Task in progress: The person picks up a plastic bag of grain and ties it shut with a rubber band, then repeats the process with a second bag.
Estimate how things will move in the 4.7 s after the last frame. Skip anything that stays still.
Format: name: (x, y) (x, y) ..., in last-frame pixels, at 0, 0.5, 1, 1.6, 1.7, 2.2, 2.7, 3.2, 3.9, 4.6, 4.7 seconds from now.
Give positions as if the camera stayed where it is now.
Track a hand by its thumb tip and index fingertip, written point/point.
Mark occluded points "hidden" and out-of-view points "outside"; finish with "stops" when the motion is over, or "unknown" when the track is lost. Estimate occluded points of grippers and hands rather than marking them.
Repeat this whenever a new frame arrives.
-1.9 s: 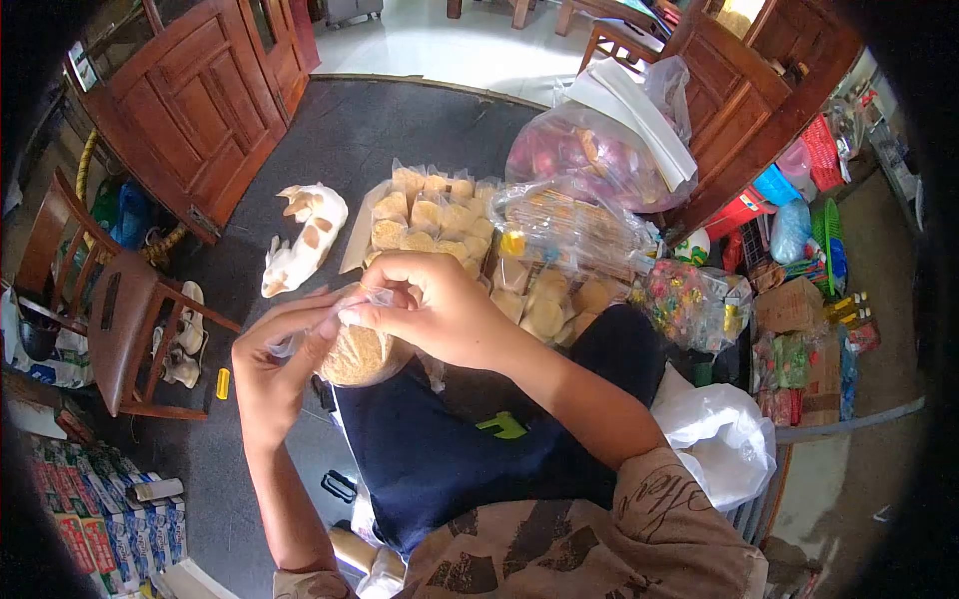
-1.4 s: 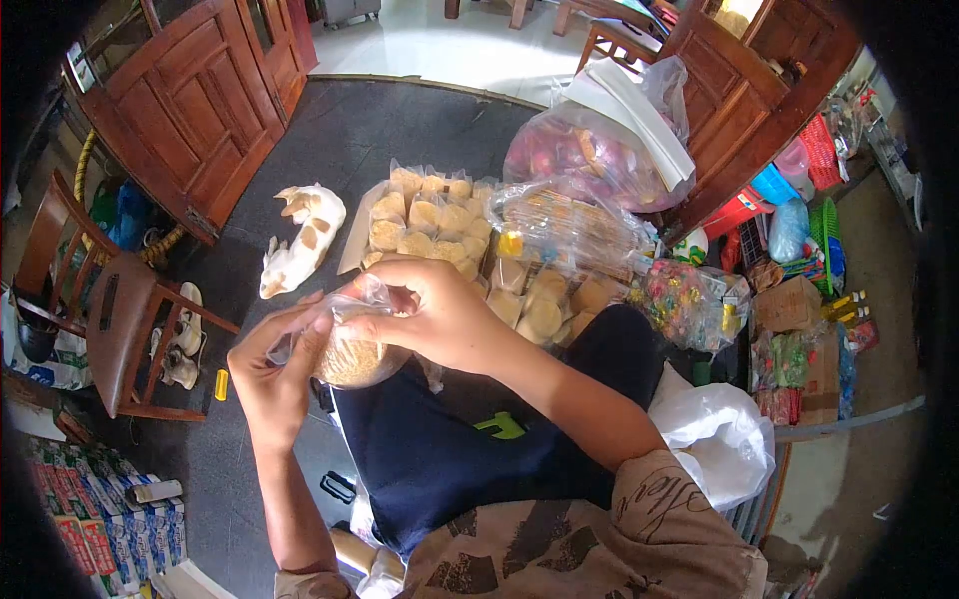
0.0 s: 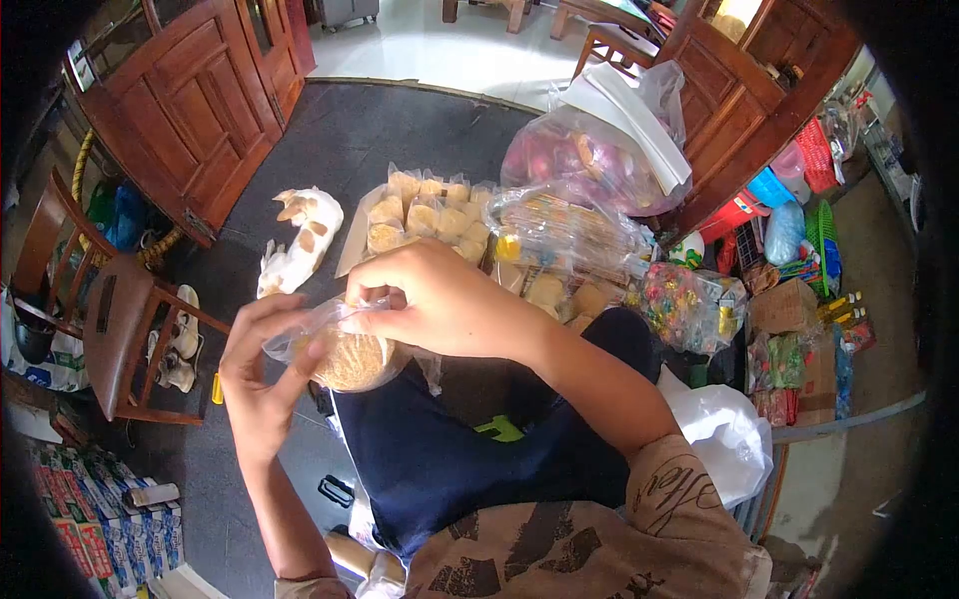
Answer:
clear plastic bag of grain: (352, 355) (349, 360) (343, 362) (337, 359) (340, 357) (340, 362) (336, 366) (340, 362) stops
left hand: (321, 349)/(306, 315) (308, 360)/(297, 338) (322, 341)/(325, 316) (319, 339)/(315, 309) (327, 343)/(319, 315) (328, 337)/(324, 317) (306, 353)/(303, 335) (322, 339)/(299, 316) (337, 349)/(321, 293) (351, 360)/(352, 291) (354, 355)/(361, 295)
right hand: (357, 329)/(369, 314) (356, 332)/(370, 317) (348, 335)/(359, 324) (351, 325)/(355, 322) (353, 323)/(355, 320) (341, 334)/(343, 316) (353, 339)/(342, 329) (340, 337)/(337, 319) stops

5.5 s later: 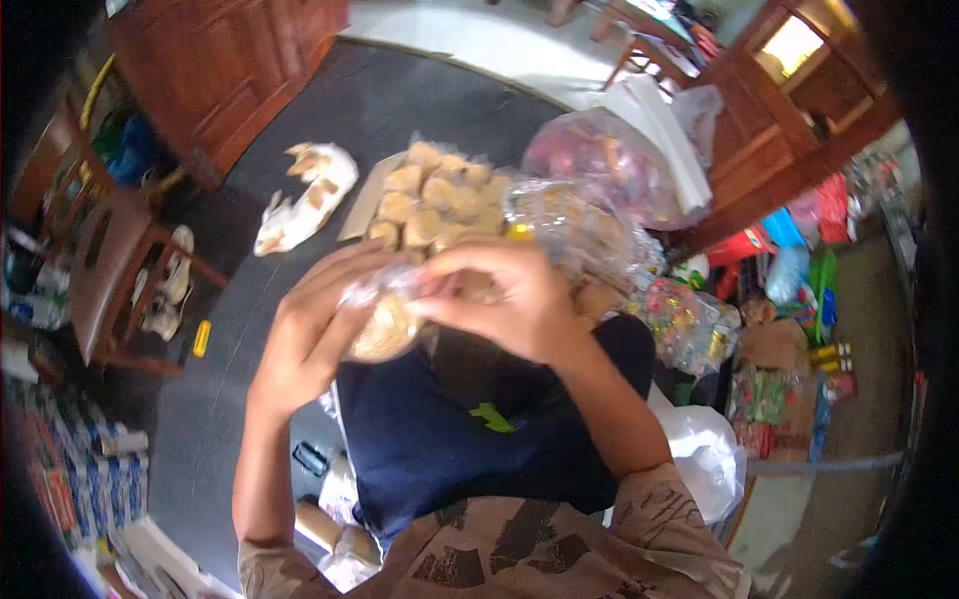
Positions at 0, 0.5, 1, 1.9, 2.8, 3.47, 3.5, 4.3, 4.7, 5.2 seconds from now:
clear plastic bag of grain: (382, 323) (391, 333) (389, 337) (381, 322) (378, 326) (378, 332) (377, 332) (389, 339) (384, 344) (438, 419)
thin yellow rubber band: (402, 271) (407, 275) hidden hidden (402, 272) (395, 293) (392, 295) (403, 295) (390, 304) (461, 386)
left hand: (373, 300)/(392, 271) (381, 296)/(398, 267) (381, 294)/(399, 272) (368, 272)/(388, 271) (354, 278)/(382, 276) (376, 311)/(389, 275) (381, 316)/(393, 274) (368, 283)/(394, 285) (365, 301)/(388, 290) (425, 390)/(460, 374)
right hand: (425, 310)/(416, 281) (394, 308)/(394, 295) (396, 308)/(390, 292) (391, 351)/(386, 304) (396, 354)/(384, 279) (394, 345)/(378, 313) (394, 344)/(378, 313) (415, 332)/(384, 333) (407, 332)/(372, 331) (531, 361)/(525, 379)

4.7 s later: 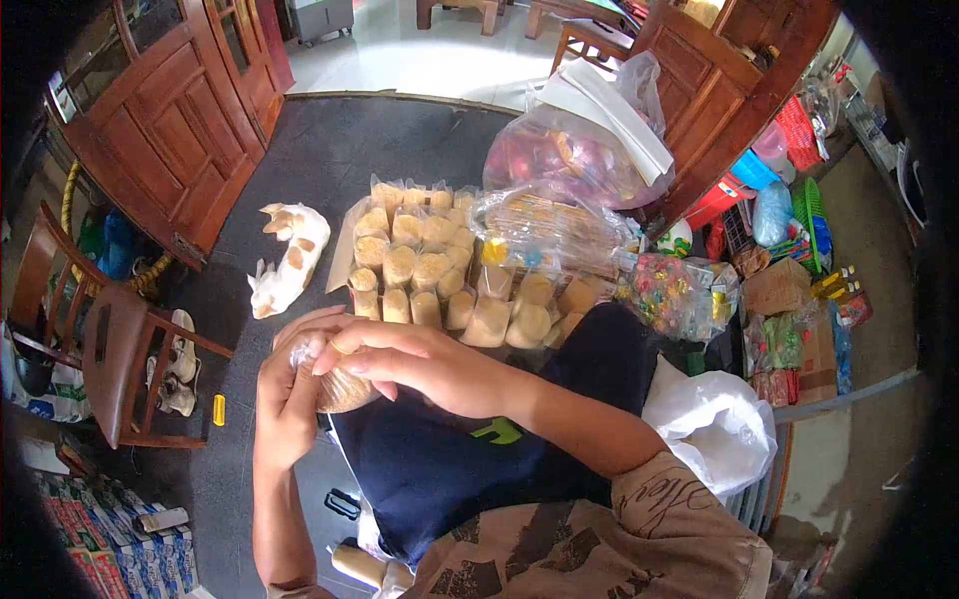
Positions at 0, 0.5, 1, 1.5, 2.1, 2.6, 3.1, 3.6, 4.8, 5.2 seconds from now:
clear plastic bag of grain: (342, 383) (381, 438) (494, 242) (330, 294) (320, 350) (642, 487) (341, 345) (420, 224) (311, 399) (318, 413)
thin yellow rubber band: (334, 349) (400, 408) (352, 398) (266, 375) (354, 357) (457, 334) (332, 412) hidden (311, 418) (314, 425)
left hand: (320, 350)/(342, 336) (358, 415)/(400, 397) (444, 133)/(472, 185) (259, 131)/(317, 193) (250, 242)/(311, 276) (571, 522)/(551, 493) (267, 321)/(273, 270) (303, 171)/(313, 123) (284, 431)/(288, 388) (293, 449)/(308, 414)
right hand: (349, 370)/(328, 374) (459, 375)/(469, 391) (244, 330)/(256, 273) (327, 555)/(287, 444) (431, 579)/(369, 520) (371, 206)/(366, 210) (411, 505)/(365, 420) (230, 394)/(228, 278) (345, 444)/(339, 437) (355, 418)/(338, 440)

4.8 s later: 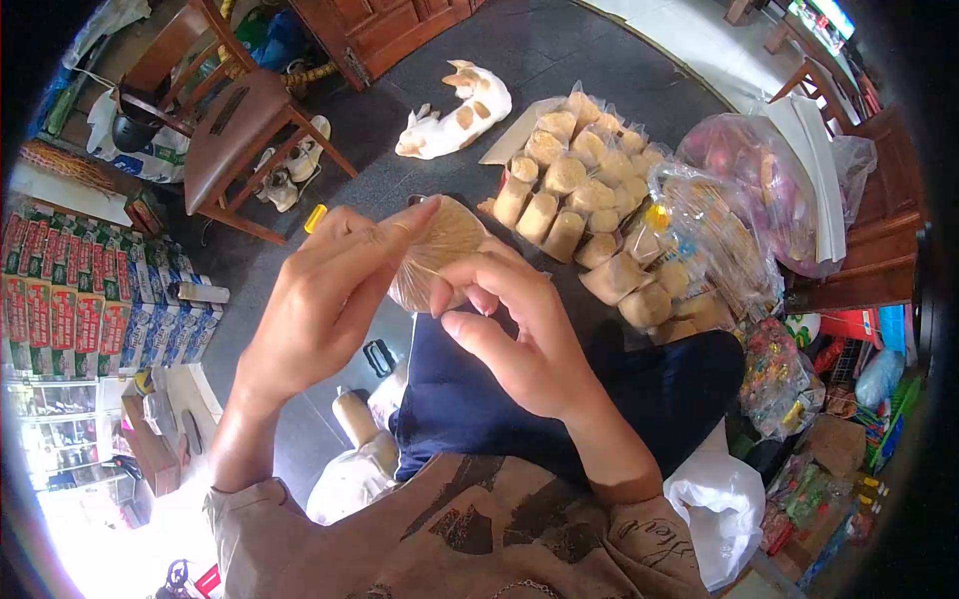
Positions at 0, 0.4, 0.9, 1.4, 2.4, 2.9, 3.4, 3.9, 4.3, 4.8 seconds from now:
clear plastic bag of grain: (439, 252) (438, 270) (427, 275) (421, 276) (413, 295) (412, 306) (402, 304) (411, 301) (423, 282) (430, 271)
thin yellow rubber band: (427, 271) (428, 281) (424, 276) (418, 273) (409, 285) (411, 300) (412, 299) (427, 282) (439, 272) (434, 270)
left hand: (386, 269)/(420, 226) (385, 293)/(427, 266) (379, 287)/(394, 278) (373, 293)/(402, 267) (376, 327)/(408, 305) (388, 332)/(407, 307) (375, 307)/(372, 277) (395, 292)/(388, 274) (404, 256)/(401, 253) (416, 248)/(414, 253)
right hand: (449, 320)/(446, 308) (482, 299)/(444, 311) (533, 269)/(450, 269) (545, 260)/(433, 259) (419, 302)/(419, 280) (432, 312)/(438, 307) (416, 321)/(444, 297) (417, 299)/(450, 286) (429, 286)/(464, 285) (444, 294)/(470, 302)

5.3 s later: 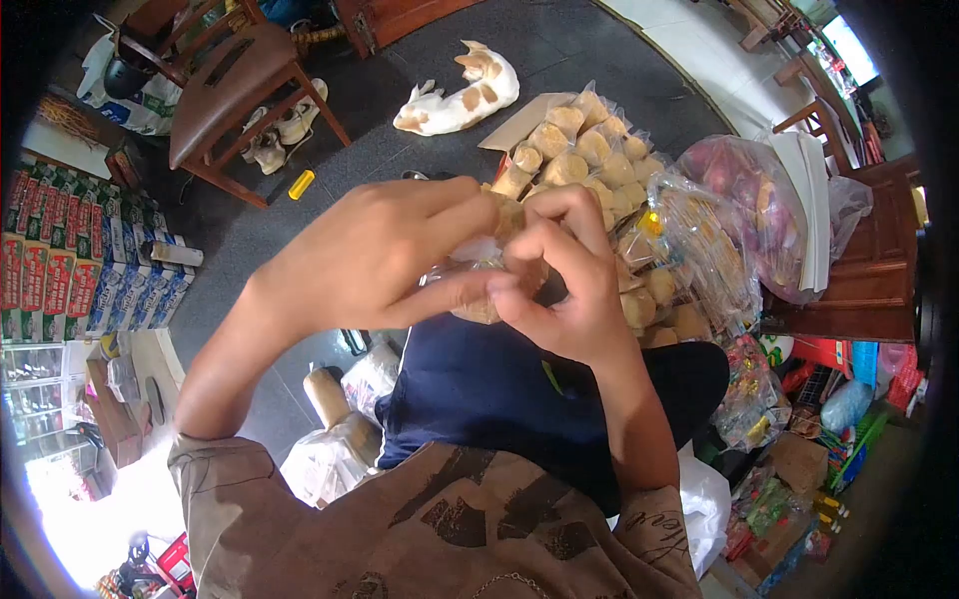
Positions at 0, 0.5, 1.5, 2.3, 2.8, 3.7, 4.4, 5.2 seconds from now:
clear plastic bag of grain: (487, 262) (582, 441) (595, 240) (544, 258) (505, 258) (480, 236) (498, 214) (450, 225)
thin yellow rubber band: hidden hidden (606, 191) (536, 228) (472, 254) (399, 265) hidden hidden
left hand: (489, 265)/(475, 237) (574, 489)/(547, 499) (596, 134)/(587, 127) (499, 218)/(473, 233) (451, 256)/(444, 269) (355, 221)/(374, 242) (446, 280)/(439, 245) (406, 193)/(394, 230)
right hand: (494, 287)/(523, 273) (631, 513)/(651, 499) (657, 242)/(613, 234) (605, 239)/(551, 227) (496, 282)/(478, 231) (444, 292)/(468, 272) (430, 277)/(467, 240) (459, 265)/(475, 223)

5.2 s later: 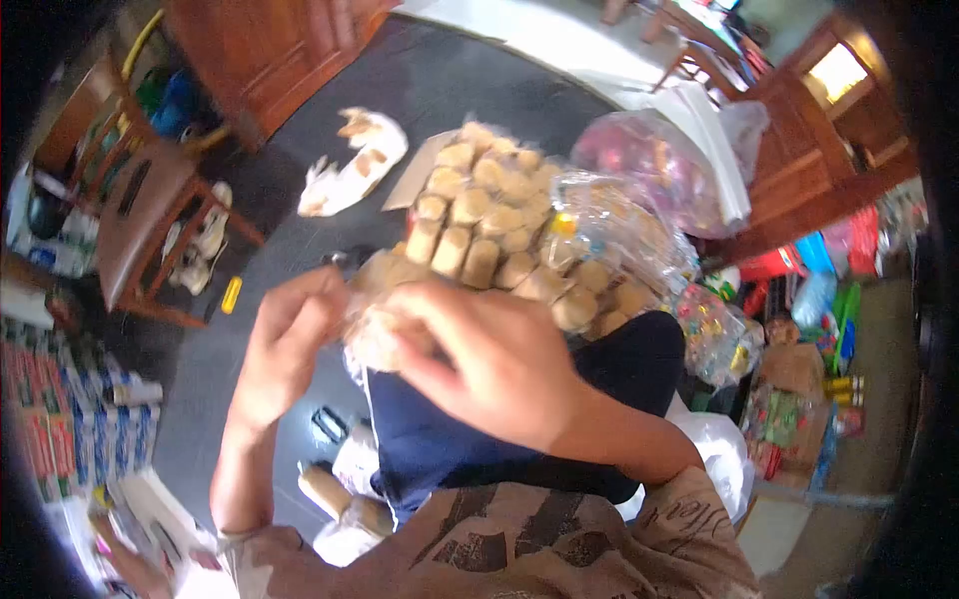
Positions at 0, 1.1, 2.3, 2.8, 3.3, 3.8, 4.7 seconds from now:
clear plastic bag of grain: (381, 311) (403, 337) (420, 307) (436, 300) (437, 290) (435, 285) (456, 286)
thin yellow rubber band: hidden (409, 352) (385, 355) (407, 352) hidden hidden hidden
left hand: (334, 295)/(335, 329) (375, 359)/(371, 369) (357, 342)/(359, 346) (416, 365)/(379, 349) (426, 365)/(401, 340) (427, 353)/(398, 323) (421, 333)/(421, 321)
right hand: (399, 343)/(400, 305) (452, 343)/(409, 328) (398, 370)/(414, 349) (406, 367)/(428, 335) (405, 355)/(420, 325) (408, 366)/(426, 321) (429, 356)/(439, 301)

